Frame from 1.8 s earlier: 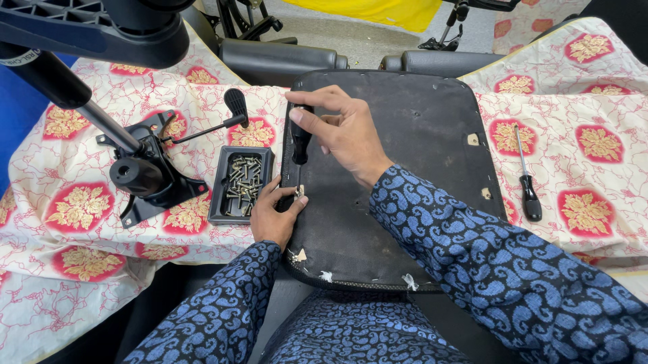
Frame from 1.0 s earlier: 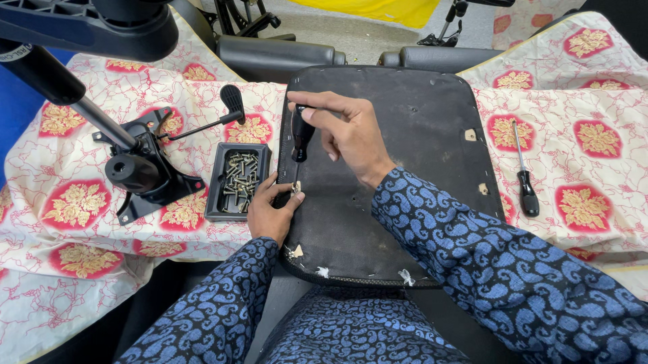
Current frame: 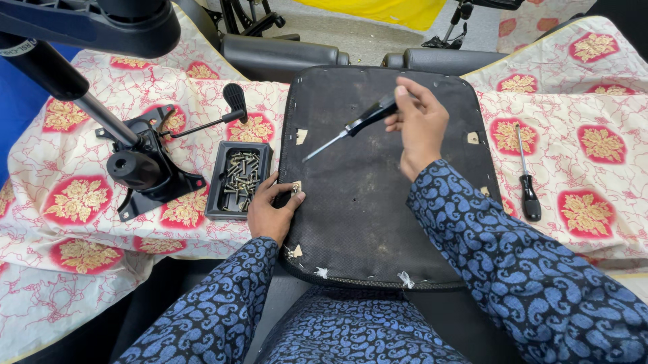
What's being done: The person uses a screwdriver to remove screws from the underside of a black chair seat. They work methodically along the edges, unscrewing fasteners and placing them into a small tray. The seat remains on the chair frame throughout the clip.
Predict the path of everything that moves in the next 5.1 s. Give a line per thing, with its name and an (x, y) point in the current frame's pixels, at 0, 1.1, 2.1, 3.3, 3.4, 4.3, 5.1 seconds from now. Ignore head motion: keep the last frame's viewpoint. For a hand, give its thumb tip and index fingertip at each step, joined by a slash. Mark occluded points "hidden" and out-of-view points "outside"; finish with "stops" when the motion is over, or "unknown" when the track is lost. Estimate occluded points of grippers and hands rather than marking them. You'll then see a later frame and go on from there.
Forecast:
black-handled screwdriver: (356, 125) (379, 156) stops
small metal screw: (296, 187) (290, 189) hidden hidden hidden hidden (312, 173)
left hand: (303, 195)/(292, 186) (302, 197)/(291, 184) (300, 197)/(288, 186) (300, 197)/(288, 184) (301, 197)/(289, 185) (298, 197)/(288, 185) (306, 166)/(307, 185)
right hand: (399, 92)/(396, 84) (292, 188)/(298, 181) (298, 193)/(291, 190) (294, 193)/(294, 188) (293, 192)/(297, 187) (301, 195)/(294, 191) (321, 176)/(317, 164)

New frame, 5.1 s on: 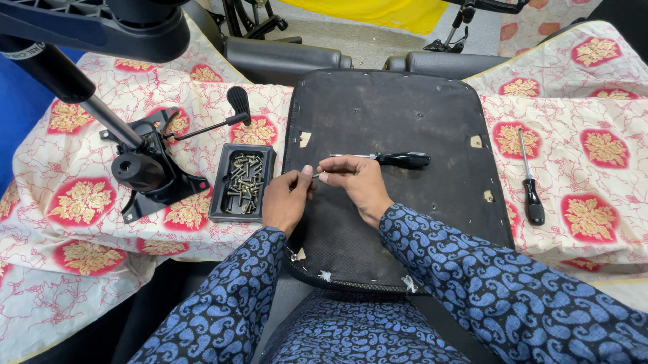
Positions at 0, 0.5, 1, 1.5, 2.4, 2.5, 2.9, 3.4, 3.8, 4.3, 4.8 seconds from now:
black-handled screwdriver: (382, 159) (382, 159) (382, 159) (382, 159) (372, 148) (360, 142) (339, 166) (309, 206) (310, 202) (291, 228) (294, 230)
small metal screw: (316, 176) (276, 170) hidden hidden hidden hidden hidden hidden hidden hidden hidden
left hand: (310, 168)/(311, 187) (269, 173)/(266, 170) (227, 166)/(221, 157) (257, 197)/(249, 185) (287, 240)/(270, 213) (286, 241)/(269, 215) (285, 242)/(266, 215) (285, 249)/(275, 216) stops
right hand: (325, 178)/(321, 166) (354, 187)/(353, 181) (357, 191)/(356, 187) (358, 192)/(357, 187) (395, 149)/(401, 139) (397, 139)/(401, 133) (367, 126)/(375, 107) (308, 188)/(303, 160) (302, 200)/(303, 155) (289, 227)/(288, 185) (288, 232)/(285, 192)

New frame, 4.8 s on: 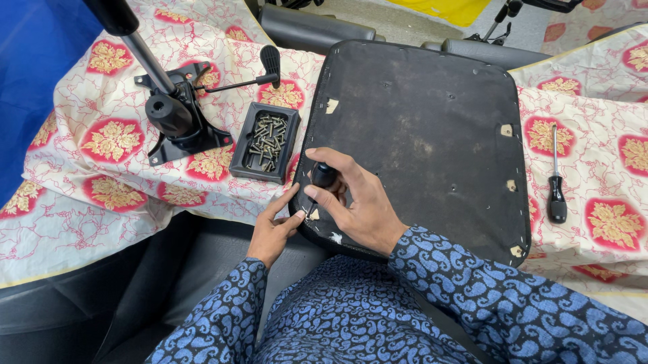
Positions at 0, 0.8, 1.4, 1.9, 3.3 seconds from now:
black-handled screwdriver: (320, 185) (311, 183) (308, 185) (299, 189) (307, 185)
left hand: (303, 215)/(297, 185) (300, 215)/(304, 202) (302, 220)/(305, 206) stops
right hand: (311, 192)/(312, 152) (312, 153)/(300, 143) (313, 155)/(299, 152) (304, 172)/(289, 159) (300, 165)/(299, 150)

